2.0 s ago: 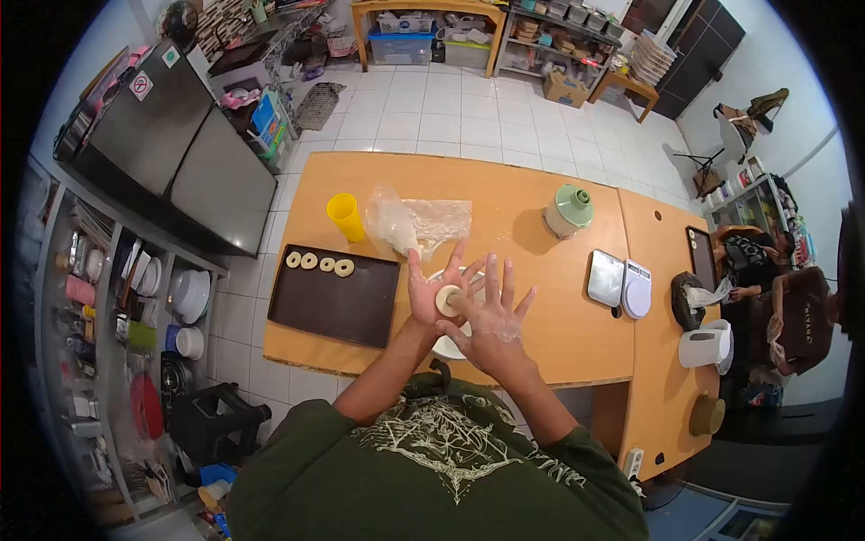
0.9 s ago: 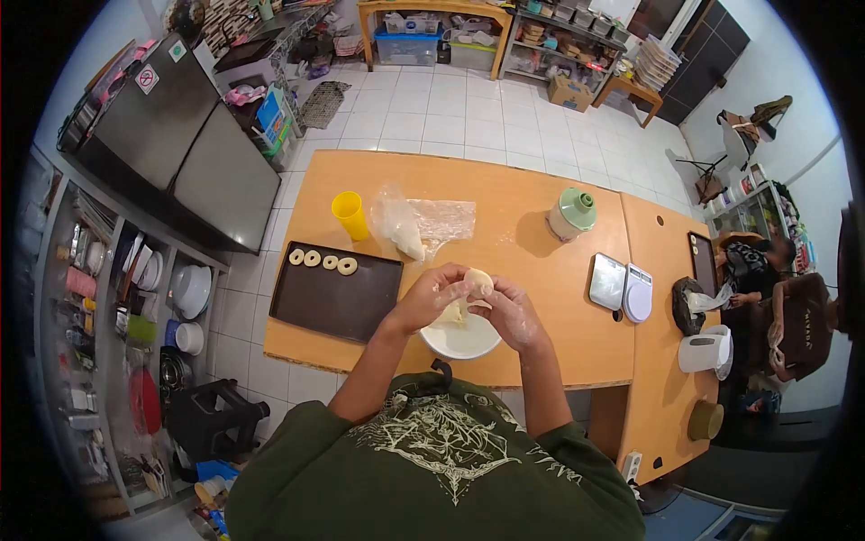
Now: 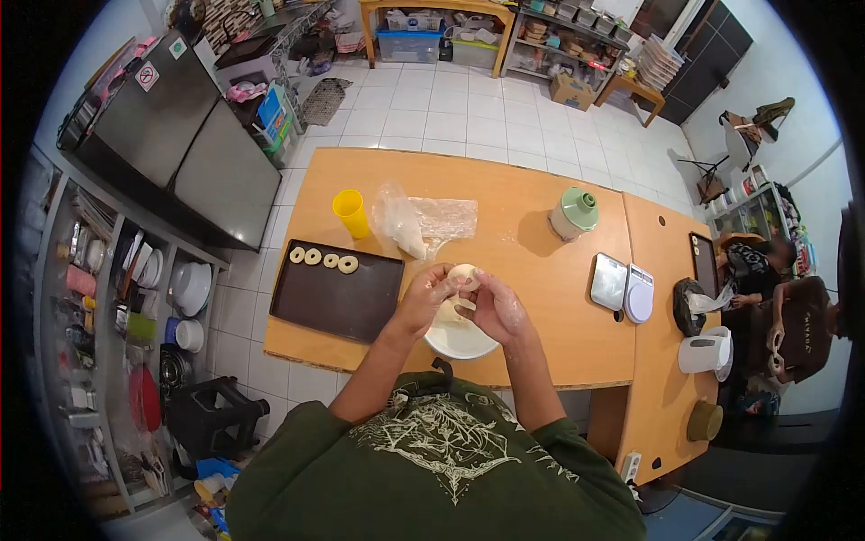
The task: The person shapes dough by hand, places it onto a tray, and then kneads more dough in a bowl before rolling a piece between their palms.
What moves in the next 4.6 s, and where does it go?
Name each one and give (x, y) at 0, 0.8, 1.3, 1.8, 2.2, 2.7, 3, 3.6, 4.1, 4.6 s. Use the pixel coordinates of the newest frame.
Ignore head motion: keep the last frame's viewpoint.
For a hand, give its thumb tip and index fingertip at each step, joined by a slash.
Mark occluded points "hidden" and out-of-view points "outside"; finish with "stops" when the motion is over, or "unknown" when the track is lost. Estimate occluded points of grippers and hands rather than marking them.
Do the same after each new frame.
left hand: (461, 276)/(468, 271) (444, 270)/(457, 270) (460, 276)/(464, 273) (460, 277)/(463, 275) (455, 273)/(462, 272) (453, 276)/(456, 270) stops
right hand: (480, 267)/(463, 269) (465, 277)/(457, 272) (468, 275)/(461, 275) (475, 272)/(476, 261) (477, 269)/(475, 260) (470, 274)/(473, 262) (465, 281)/(468, 265) (469, 282)/(467, 266) (479, 276)/(474, 266) (464, 283)/(467, 268)

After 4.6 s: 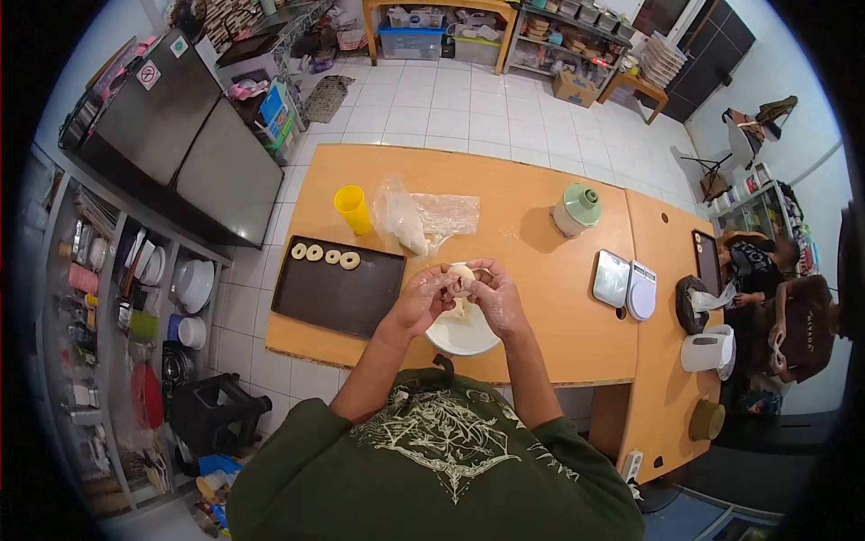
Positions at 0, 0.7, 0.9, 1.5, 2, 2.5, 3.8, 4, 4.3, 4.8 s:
left hand: (449, 272)/(455, 270) (458, 277)/(461, 270) (452, 273)/(452, 262) (453, 272)/(451, 256) (451, 275)/(456, 261) (439, 265)/(453, 253) (451, 276)/(453, 263) (459, 279)/(460, 268) (456, 266)/(456, 261) (458, 256)/(452, 247)
right hand: (465, 278)/(468, 263) (471, 275)/(471, 261) (473, 274)/(473, 262) (472, 274)/(469, 260) (476, 278)/(469, 265) (476, 278)/(475, 263) (478, 276)/(473, 261) (474, 275)/(468, 262) (468, 274)/(467, 255) (475, 259)/(474, 245)

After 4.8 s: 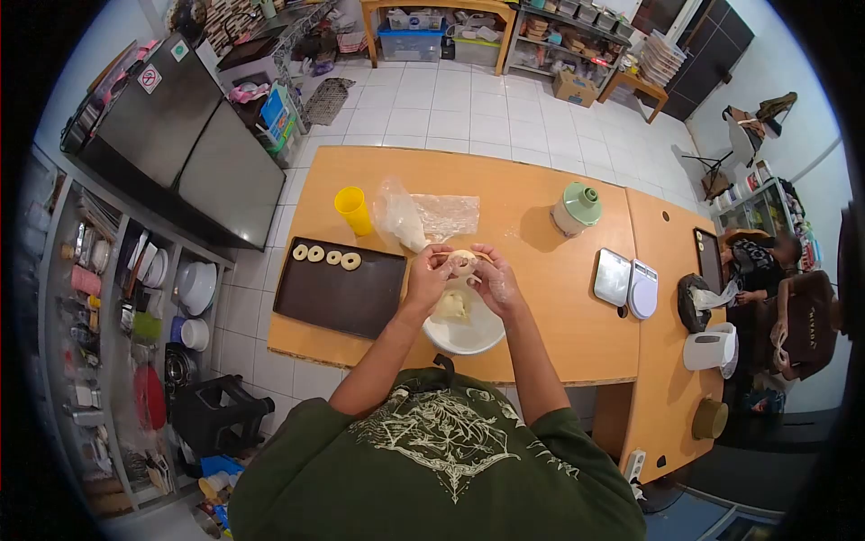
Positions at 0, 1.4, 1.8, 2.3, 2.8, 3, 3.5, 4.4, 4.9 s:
dough ring: (462, 262) (461, 264) (458, 266) (456, 269) (454, 266) (452, 265) (449, 266) (402, 260) (362, 256)
left hand: (457, 255)/(452, 246) (453, 258)/(448, 248) (454, 260)/(449, 247) (453, 262)/(448, 247) (450, 262)/(445, 246) (447, 261)/(442, 247) (437, 260)/(436, 246) (389, 255)/(388, 246) (352, 252)/(350, 245)
right hand: (474, 258)/(473, 244) (472, 259)/(470, 245) (466, 266)/(465, 250) (466, 266)/(463, 249) (460, 266)/(465, 249) (459, 265)/(465, 249) (459, 265)/(462, 249) (410, 259)/(412, 248) (367, 252)/(371, 244)

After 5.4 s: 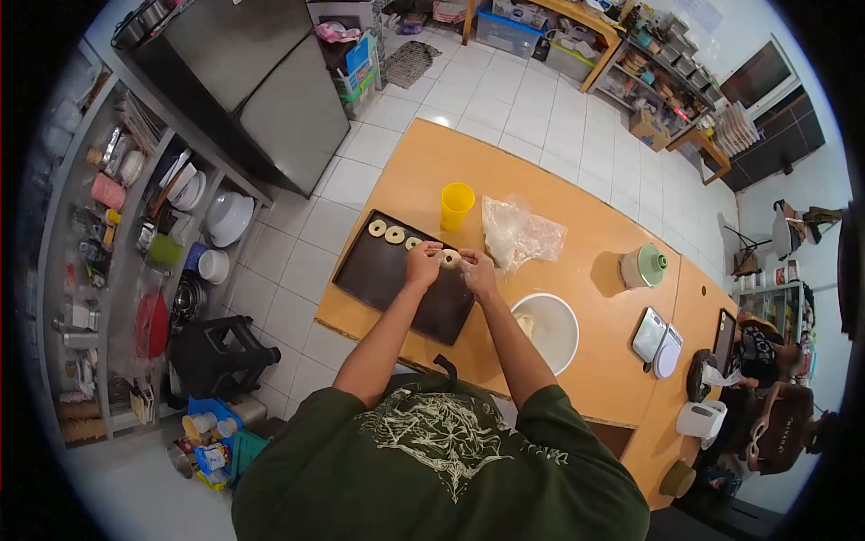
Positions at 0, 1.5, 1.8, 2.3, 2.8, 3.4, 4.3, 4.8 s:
left hand: (441, 250)/(440, 243) (443, 253)/(443, 246) (444, 253)/(443, 247) (437, 249)/(435, 244) (455, 269)/(454, 254) (522, 315)/(522, 299) (532, 330)/(527, 323) (541, 327)/(540, 318)
right hand: (458, 256)/(459, 250) (459, 260)/(462, 256) (460, 263)/(464, 257) (466, 262)/(471, 253) (478, 272)/(485, 257) (534, 309)/(541, 296) (524, 336)/(533, 316) (523, 322)/(524, 314)

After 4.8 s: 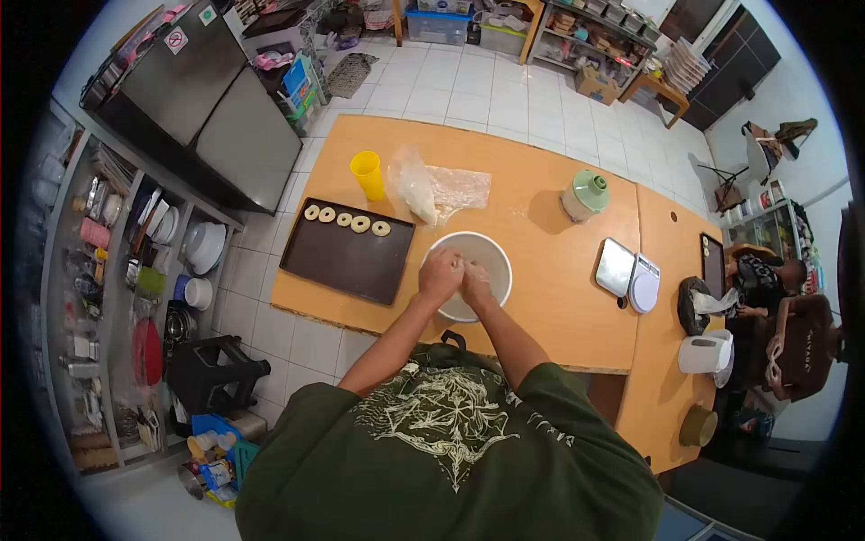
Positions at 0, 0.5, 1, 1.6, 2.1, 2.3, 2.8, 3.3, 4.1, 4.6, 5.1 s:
large lump of dough: (457, 266) (457, 273) (449, 272) (443, 269) (445, 269) (446, 269) (441, 261) (439, 261) (442, 270) (436, 265) (439, 261)
left hand: (461, 262)/(460, 254) (443, 255)/(441, 235) (433, 252)/(429, 242) (424, 252)/(422, 242) (424, 253)/(424, 239) stops
right hand: (459, 272)/(458, 263) (461, 274)/(463, 259) (456, 272)/(459, 263) (445, 265)/(458, 255) (452, 270)/(460, 261) (449, 270)/(455, 262) (433, 268)/(447, 248) (440, 268)/(447, 256) (428, 281)/(433, 255) (438, 270)/(439, 249) (439, 274)/(454, 241)

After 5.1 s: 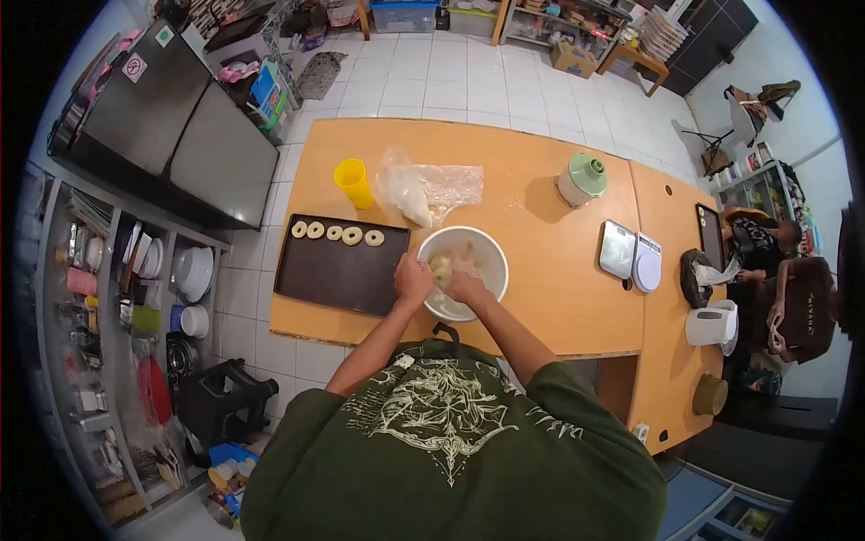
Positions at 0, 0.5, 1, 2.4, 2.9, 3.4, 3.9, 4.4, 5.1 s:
right hand: (443, 281)/(454, 245) (451, 281)/(458, 257) (441, 276)/(444, 261) (428, 279)/(433, 267) (462, 259)/(465, 256) (439, 266)/(439, 263) (432, 290)/(440, 285) (446, 273)/(451, 257) (451, 287)/(458, 265)

